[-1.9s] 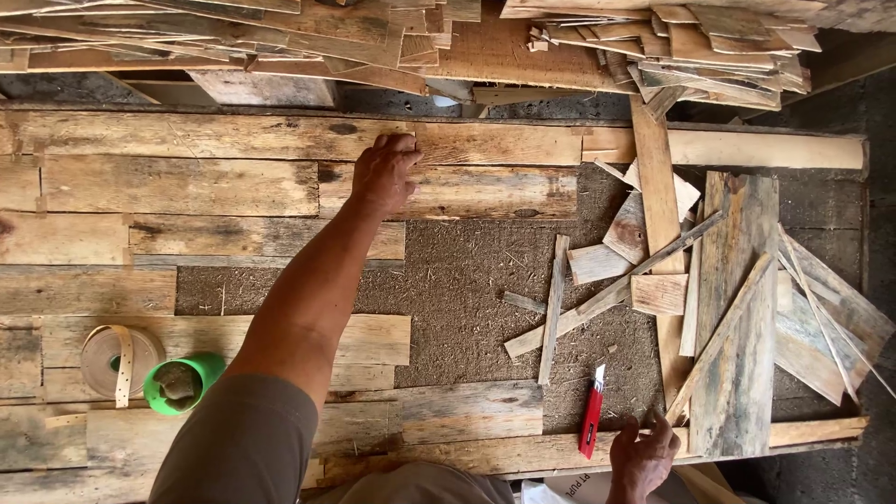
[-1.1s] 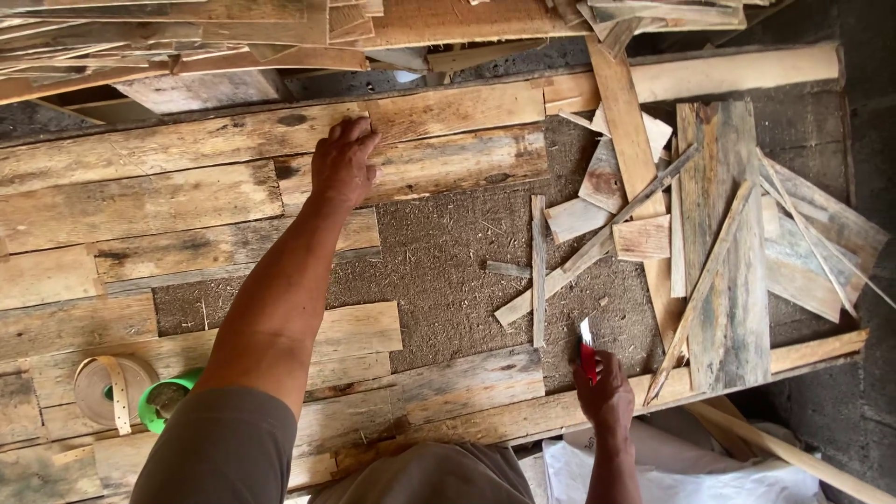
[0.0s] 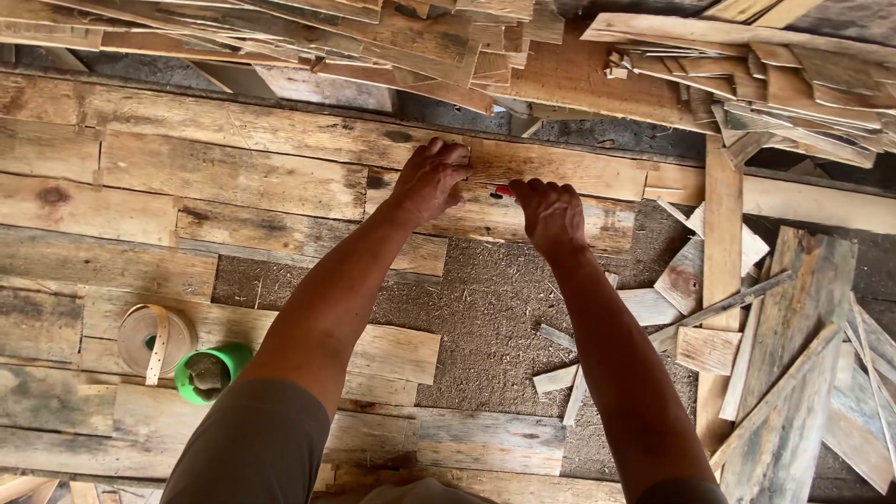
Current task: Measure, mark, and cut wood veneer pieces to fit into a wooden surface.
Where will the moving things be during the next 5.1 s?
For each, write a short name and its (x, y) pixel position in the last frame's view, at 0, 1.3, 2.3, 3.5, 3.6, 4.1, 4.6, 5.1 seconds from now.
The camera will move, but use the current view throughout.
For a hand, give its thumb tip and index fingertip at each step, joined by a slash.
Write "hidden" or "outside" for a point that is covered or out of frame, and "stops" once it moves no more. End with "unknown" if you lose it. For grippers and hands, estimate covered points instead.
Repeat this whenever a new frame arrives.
left hand: (458, 205)/(469, 171) (455, 204)/(471, 172) (453, 204)/(464, 168) (457, 201)/(469, 177) (456, 200)/(468, 177) (451, 190)/(470, 175) (448, 183)/(466, 166) (468, 211)/(471, 159)
right hand: (528, 194)/(514, 185) (532, 188)/(504, 174) (549, 185)/(510, 169) (527, 179)/(495, 168) (524, 180)/(495, 168) (522, 188)/(496, 174) (544, 197)/(519, 179) (518, 260)/(521, 179)

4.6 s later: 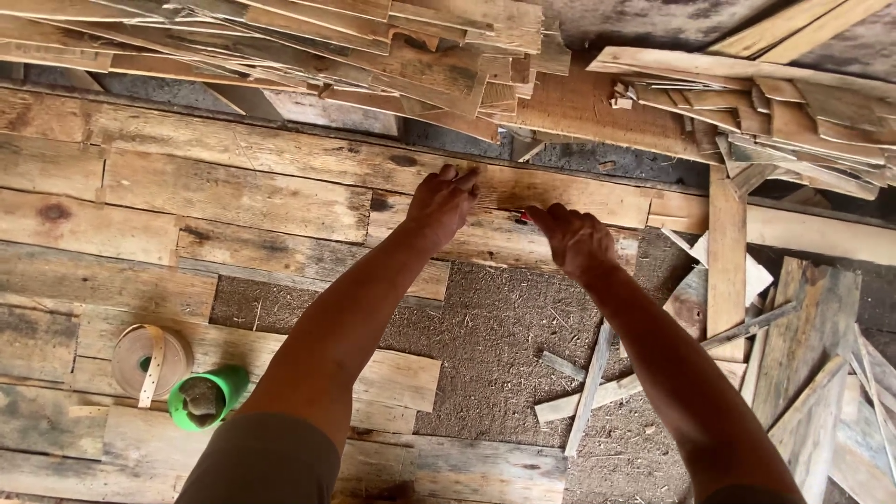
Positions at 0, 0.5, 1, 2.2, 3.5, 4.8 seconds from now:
wide veneer plank with dark knots: (501, 237) (501, 237) (502, 247) (513, 250) stops
left hand: (456, 206)/(474, 189) (475, 234)/(480, 183) (466, 283)/(429, 222) (482, 243)/(450, 192) stops
right hand: (552, 223)/(527, 204) (525, 287)/(529, 206) (524, 283)/(533, 209) (535, 201)/(512, 194) (548, 212)/(515, 197) (540, 211)/(511, 192)

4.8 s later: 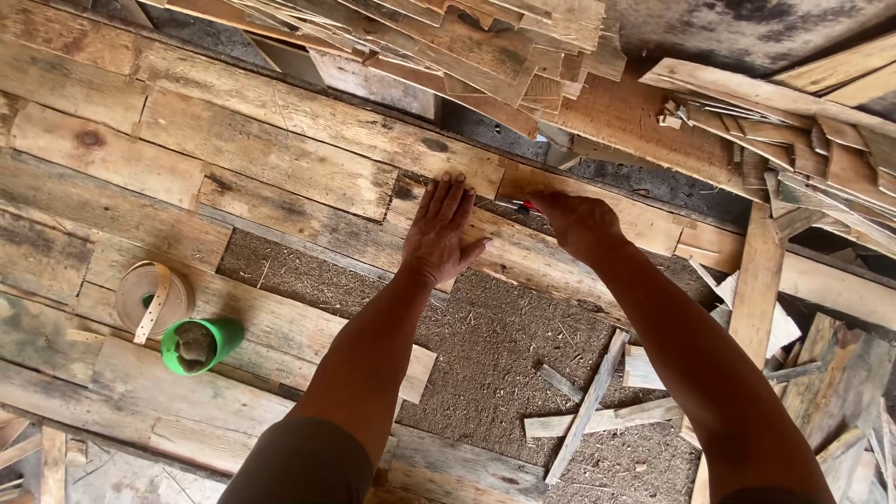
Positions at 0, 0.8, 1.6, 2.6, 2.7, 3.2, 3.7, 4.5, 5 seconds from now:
red utility knife: (533, 207) (534, 215) (532, 211) (529, 212) (527, 210) (546, 223) (545, 213) (542, 226) (534, 208)
right hand: (558, 216)/(531, 193) (548, 234)/(528, 201) (552, 225)/(542, 209) (538, 219)/(539, 206) (546, 223)/(538, 208) (537, 224)/(528, 213) (563, 220)/(545, 200) (550, 236)/(534, 215) (549, 212)/(539, 203)

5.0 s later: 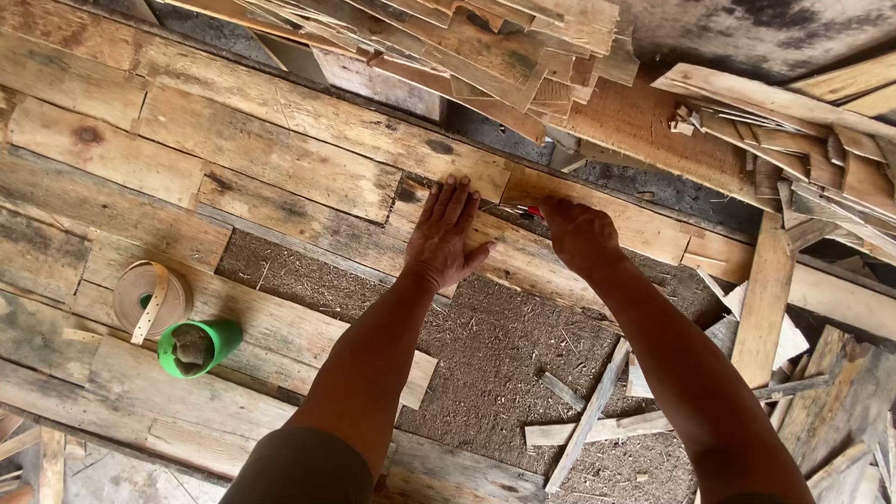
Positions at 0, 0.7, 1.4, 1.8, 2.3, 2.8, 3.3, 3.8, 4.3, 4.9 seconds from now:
red utility knife: (539, 211) (537, 219) (547, 213) (547, 215) (544, 217) (543, 227) (552, 219) (547, 220) (557, 228) (508, 214)
right hand: (555, 216)/(545, 206) (552, 239)/(535, 208) (564, 217)/(555, 201) (567, 222)/(557, 204) (564, 227)/(559, 211) (557, 246)/(544, 216) (570, 227)/(559, 212) (571, 228)/(564, 211) (553, 237)/(550, 228) (511, 221)/(515, 215)

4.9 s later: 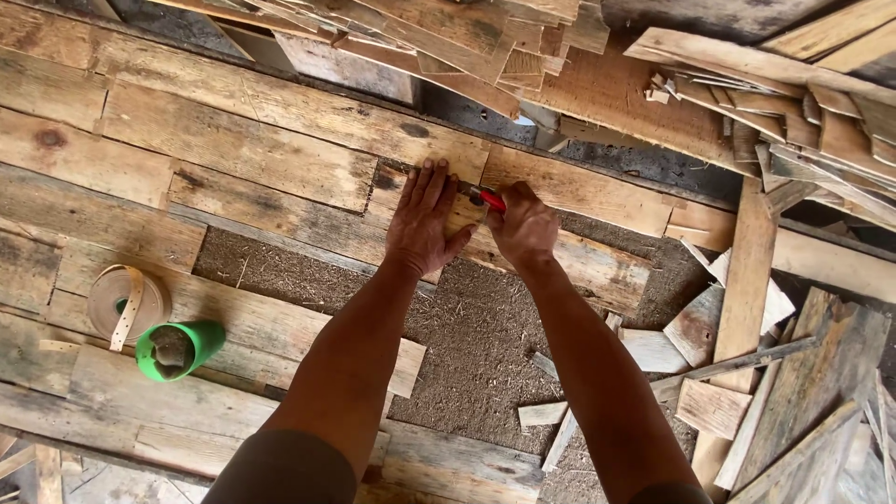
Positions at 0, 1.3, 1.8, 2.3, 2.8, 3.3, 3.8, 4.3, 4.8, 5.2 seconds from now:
red utility knife: (493, 200) (645, 285) (648, 274) (644, 270) (647, 276) (651, 274) (654, 274) (654, 275) (652, 274) (684, 306)
wide veneer plank with dark knots: (508, 241) (508, 223) (508, 218) (505, 214) (511, 215) stops
left hand: (474, 223)/(449, 169) (413, 228)/(374, 192) (418, 220)/(379, 185) (415, 216)/(379, 181) (409, 185)/(377, 146) (422, 175)/(389, 111) (370, 181)/(388, 125) (360, 174)/(387, 119) (533, 264)/(562, 239) (537, 273)/(555, 247)
right hand: (496, 207)/(499, 201) (625, 283)/(643, 284) (632, 271)/(638, 273) (619, 273)/(648, 268) (617, 273)/(647, 272) (617, 271)/(646, 279) (624, 272)/(647, 277) (624, 267)/(646, 276) (623, 267)/(646, 283) (656, 301)/(670, 301)

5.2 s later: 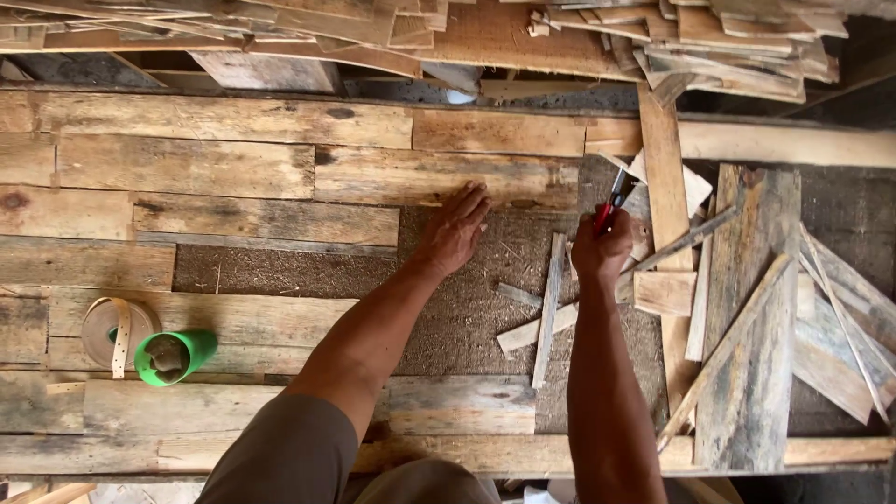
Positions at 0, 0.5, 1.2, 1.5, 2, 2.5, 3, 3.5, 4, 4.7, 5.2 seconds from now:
red utility knife: (606, 214) (552, 349) (515, 258) (516, 253) (506, 268) (506, 268) (508, 267) (508, 267) (513, 269) (526, 207) (514, 189)
narrow gray straight wood strip: (549, 309) (547, 305) (502, 214) (502, 204) (501, 202) (500, 203) stops
left hand: (481, 225)/(489, 198) (478, 217)/(489, 198) (458, 208)/(476, 192) (452, 213)/(502, 185) (464, 206)/(503, 190) (466, 203)/(500, 189) (469, 200)/(503, 190) (466, 203)/(503, 189) (484, 213)/(498, 193) (474, 205)/(505, 175) (488, 227)/(508, 171)
right hand: (583, 217)/(595, 214) (535, 345)/(550, 355) (500, 260)/(510, 267) (492, 253)/(509, 260) (494, 266)/(507, 271) (491, 266)/(505, 273) (492, 267)/(504, 277) (493, 268)/(502, 278) (494, 266)/(503, 278) (530, 215)/(534, 191) (525, 213)/(525, 175)

